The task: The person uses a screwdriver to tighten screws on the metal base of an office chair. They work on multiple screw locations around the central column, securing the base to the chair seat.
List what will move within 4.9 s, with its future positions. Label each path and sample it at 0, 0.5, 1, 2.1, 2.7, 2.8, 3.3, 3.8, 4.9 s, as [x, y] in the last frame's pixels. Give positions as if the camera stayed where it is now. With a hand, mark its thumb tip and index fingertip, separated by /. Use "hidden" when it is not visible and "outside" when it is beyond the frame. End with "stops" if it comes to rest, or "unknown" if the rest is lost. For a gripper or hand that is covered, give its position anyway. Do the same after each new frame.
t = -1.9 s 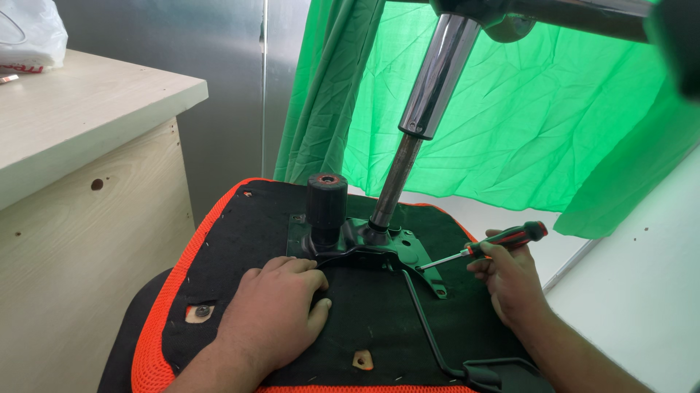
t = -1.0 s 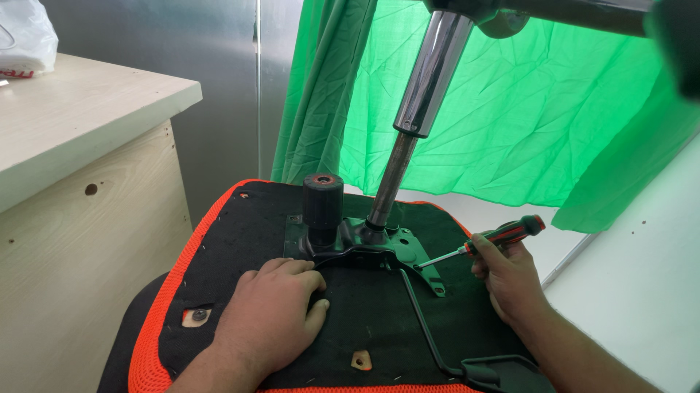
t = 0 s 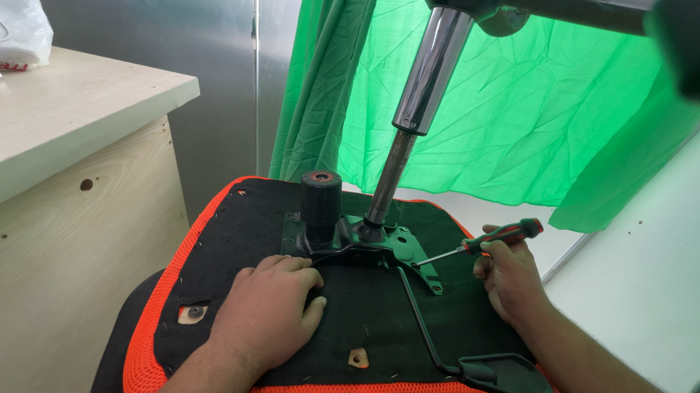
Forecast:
right hand: [487, 243]/[485, 229] [492, 243]/[484, 228] [483, 235]/[478, 234] [483, 235]/[478, 235] [482, 235]/[475, 232] [483, 234]/[477, 233] [483, 241]/[474, 227] [481, 243]/[473, 230] [476, 240]/[469, 241]

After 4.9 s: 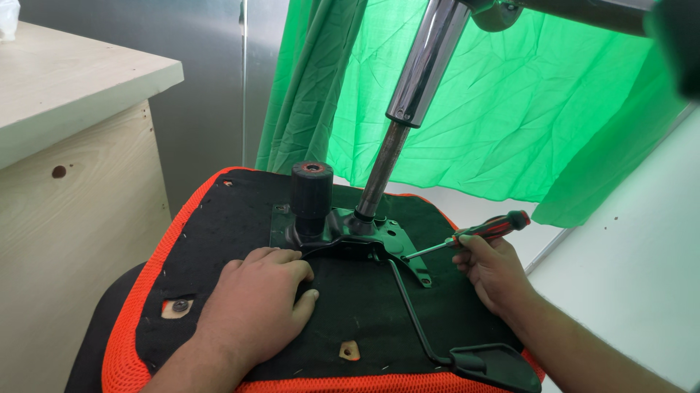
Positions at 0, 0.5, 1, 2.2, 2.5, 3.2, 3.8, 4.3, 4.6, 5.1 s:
red and black screwdriver: [472, 235] [476, 234] [475, 238] [475, 237] [475, 237] [475, 237] [480, 237] [472, 244] [445, 242] [453, 243]
right hand: [465, 236]/[459, 237] [481, 230]/[474, 221] [494, 228]/[498, 224] [502, 234]/[503, 219] [496, 226]/[496, 223] [494, 234]/[497, 223] [496, 222]/[503, 228] [492, 226]/[495, 230] [459, 237]/[464, 225] [481, 224]/[480, 220]

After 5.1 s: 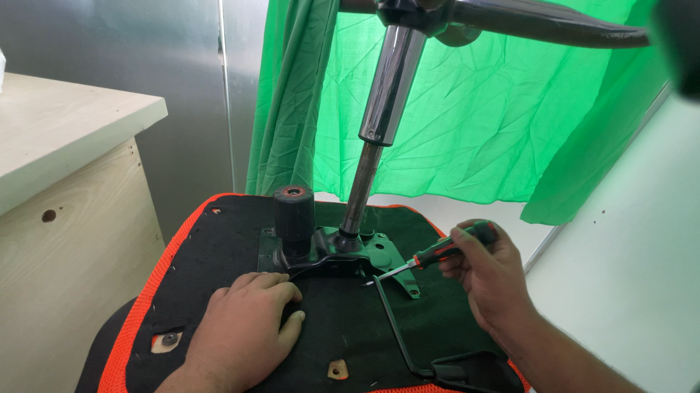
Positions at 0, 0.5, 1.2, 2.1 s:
red and black screwdriver: [435, 253] [462, 246] [335, 247] [13, 153]
left hand: [301, 317]/[296, 300] [298, 317]/[294, 302] [336, 239]/[366, 261] [33, 162]/[4, 154]
right hand: [461, 232]/[460, 227] [493, 217]/[495, 221] [369, 264]/[363, 240] [346, 293]/[344, 277]

